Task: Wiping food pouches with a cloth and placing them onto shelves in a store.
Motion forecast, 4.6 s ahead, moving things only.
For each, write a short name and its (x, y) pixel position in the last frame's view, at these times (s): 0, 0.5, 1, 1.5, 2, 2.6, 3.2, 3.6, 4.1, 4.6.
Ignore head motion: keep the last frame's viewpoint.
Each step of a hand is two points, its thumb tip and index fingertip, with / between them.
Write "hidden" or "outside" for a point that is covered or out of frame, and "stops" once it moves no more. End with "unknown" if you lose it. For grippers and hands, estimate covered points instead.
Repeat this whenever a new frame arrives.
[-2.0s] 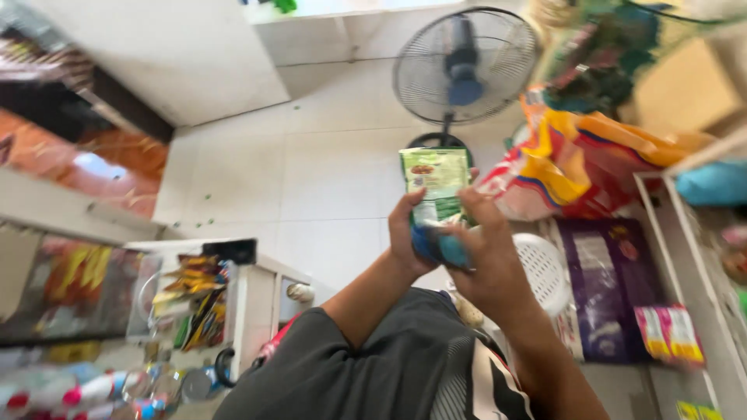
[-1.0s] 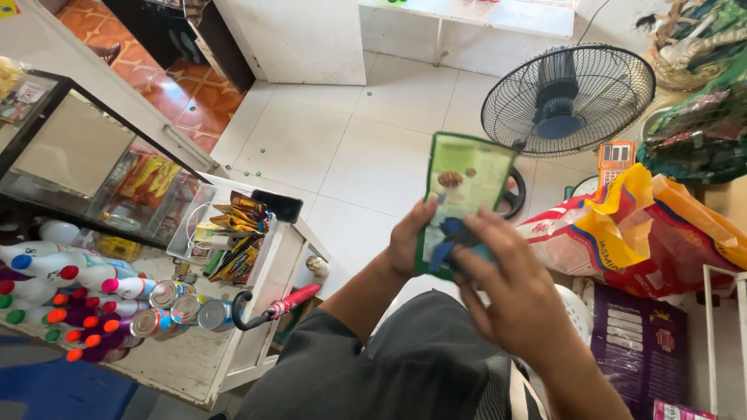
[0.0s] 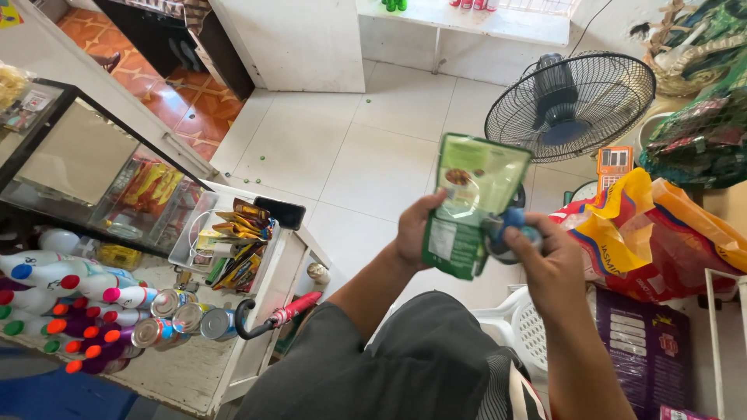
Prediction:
green Del Monte pineapple chunks pouch: (473, 204) (471, 199) (517, 275) (679, 339) outside outside outside outside hidden hidden
blue cloth: (511, 233) (512, 249) (513, 277) (622, 358) outside outside hidden hidden hidden hidden
left hand: (437, 189)/(476, 192) (442, 192)/(484, 174) (488, 235)/(516, 269) (629, 305)/(659, 344) outside outside outside outside unknown
right hand: (510, 230)/(506, 221) (512, 250)/(501, 237) (518, 265)/(529, 256) (590, 362)/(621, 349) outside outside outside outside unknown

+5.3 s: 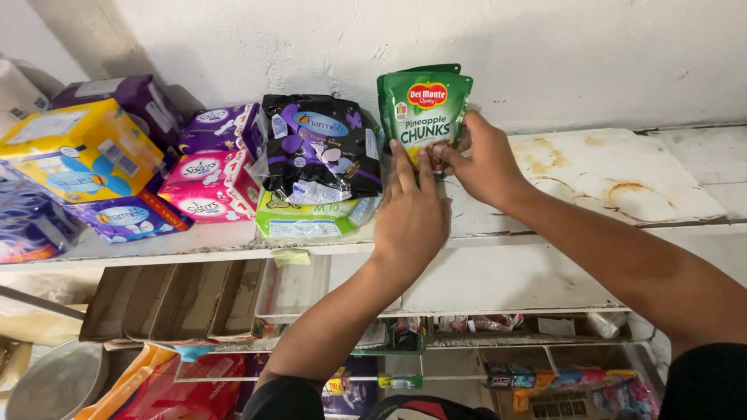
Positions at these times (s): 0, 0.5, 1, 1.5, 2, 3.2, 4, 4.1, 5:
green Del Monte pineapple chunks pouch: (426, 120) (413, 124) (350, 226) hidden hidden hidden hidden hidden hidden
left hand: (446, 202)/(419, 153) (454, 213)/(408, 159) outside/(290, 379) unknown
right hand: (436, 146)/(448, 130) (424, 150)/(440, 134) (459, 339)/(471, 328) unknown

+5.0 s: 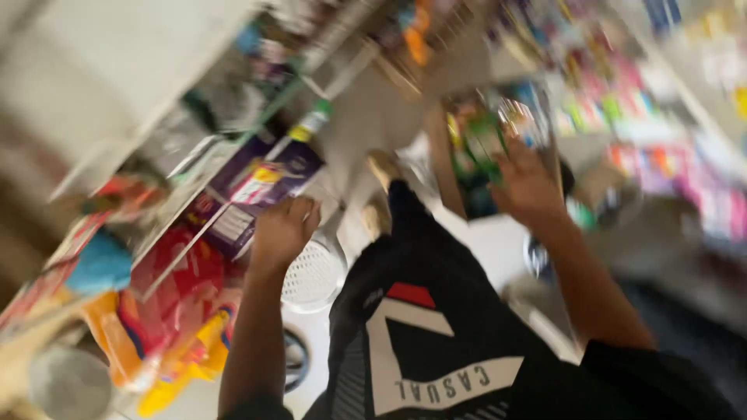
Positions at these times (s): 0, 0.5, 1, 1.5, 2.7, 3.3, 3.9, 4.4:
blue cloth: hidden (481, 198) (473, 190) (495, 238) (478, 246) (480, 243) (509, 230) (655, 257)
green Del Monte pineapple tidbits pouch: hidden hidden hidden hidden hidden hidden (552, 142) (558, 184)
left hand: (318, 209)/(310, 210) (459, 193)/(464, 181) (447, 190)/(447, 177) (457, 185)/(468, 181) (484, 180)/(486, 178) (485, 177)/(479, 175) (543, 155)/(562, 125) (571, 138)/(596, 168)
right hand: (484, 188)/(488, 159) (482, 278)/(502, 259) (459, 216)/(469, 197) (478, 255)/(489, 247) (458, 258)/(471, 254) (461, 254)/(473, 249) (485, 240)/(502, 238) (581, 252)/(626, 257)

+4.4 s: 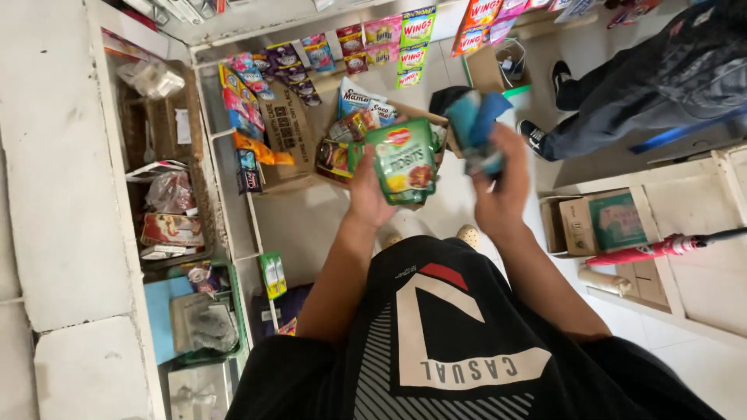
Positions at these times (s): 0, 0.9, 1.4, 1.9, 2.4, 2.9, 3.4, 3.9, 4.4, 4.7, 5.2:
blue cloth: (477, 128) (419, 200) (414, 211) (514, 157) (407, 190) (417, 195) (415, 206) (415, 220) (416, 191) (415, 187) (417, 197)
green Del Monte pineapple tidbits pouch: (403, 161) (398, 179) (409, 183) (427, 194) (393, 178) (401, 191) (403, 187) (406, 188) (402, 181) (421, 193) (424, 192)
left hand: (366, 144)/(403, 127) (380, 164)/(378, 147) (361, 163)/(406, 161) (387, 164)/(426, 161) (357, 169)/(394, 167) (361, 162)/(405, 160) (359, 165)/(398, 162) (361, 167)/(408, 164) (354, 164)/(397, 152) (380, 163)/(420, 161) (375, 166)/(416, 170)
right hand: (464, 168)/(480, 138) (410, 230)/(404, 184) (419, 235)/(410, 201) (532, 140)/(508, 116) (389, 254)/(400, 227) (413, 223)/(417, 187) (420, 223)/(419, 211) (423, 229)/(422, 218) (435, 206)/(424, 180) (412, 207)/(400, 184) (411, 206)/(405, 183)

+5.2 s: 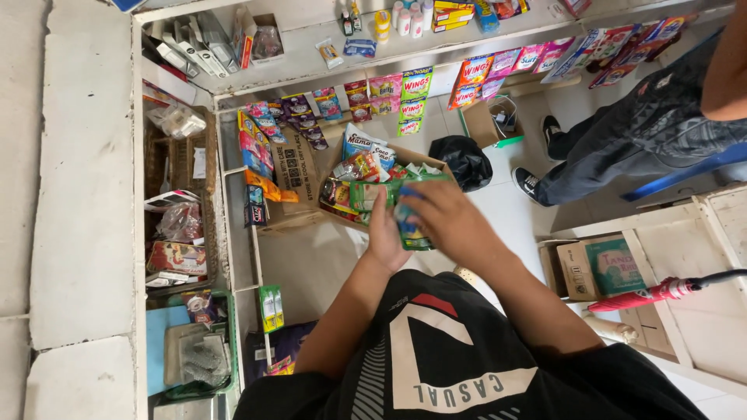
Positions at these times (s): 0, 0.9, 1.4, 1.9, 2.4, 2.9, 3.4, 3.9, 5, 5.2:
blue cloth: (407, 210) (453, 240) (504, 226) (517, 232) (408, 253) (474, 229) (697, 306) outside outside outside
green Del Monte pineapple tidbits pouch: (417, 211) (426, 221) (468, 213) (474, 219) (394, 226) (461, 220) (674, 282) outside outside outside
left hand: (372, 186)/(410, 191) (398, 201)/(420, 201) (447, 203)/(465, 199) (449, 207)/(463, 206) (358, 219)/(386, 209) (436, 199)/(459, 204) (681, 262)/(667, 272) outside outside outside
right hand: (403, 220)/(398, 199) (455, 253)/(448, 249) (508, 228)/(500, 230) (519, 236)/(516, 232) (417, 266)/(403, 248) (470, 251)/(475, 215) (686, 310)/(736, 295) outside outside outside

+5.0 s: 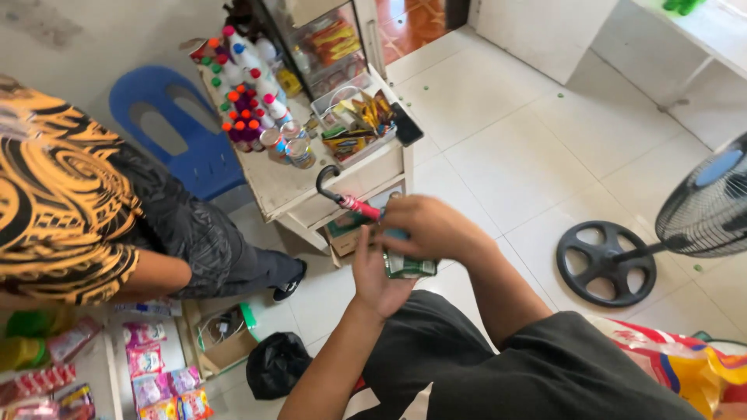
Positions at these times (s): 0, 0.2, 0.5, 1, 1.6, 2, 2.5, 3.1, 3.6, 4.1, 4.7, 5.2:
blue cloth: (394, 232) (401, 207) (346, 254) (322, 320) outside outside outside outside outside outside outside hidden
green Del Monte pineapple tidbits pouch: (407, 249) (414, 259) (355, 259) (310, 293) outside outside outside outside outside outside outside outside
left hand: (359, 228)/(400, 221) (364, 230)/(414, 229) (336, 246)/(374, 239) (276, 299)/(299, 285) outside outside outside outside outside outside outside outside
right hand: (379, 241)/(382, 231) (406, 206)/(390, 199) (351, 273)/(345, 250) (321, 333)/(311, 309) outside outside outside outside outside outside outside outside

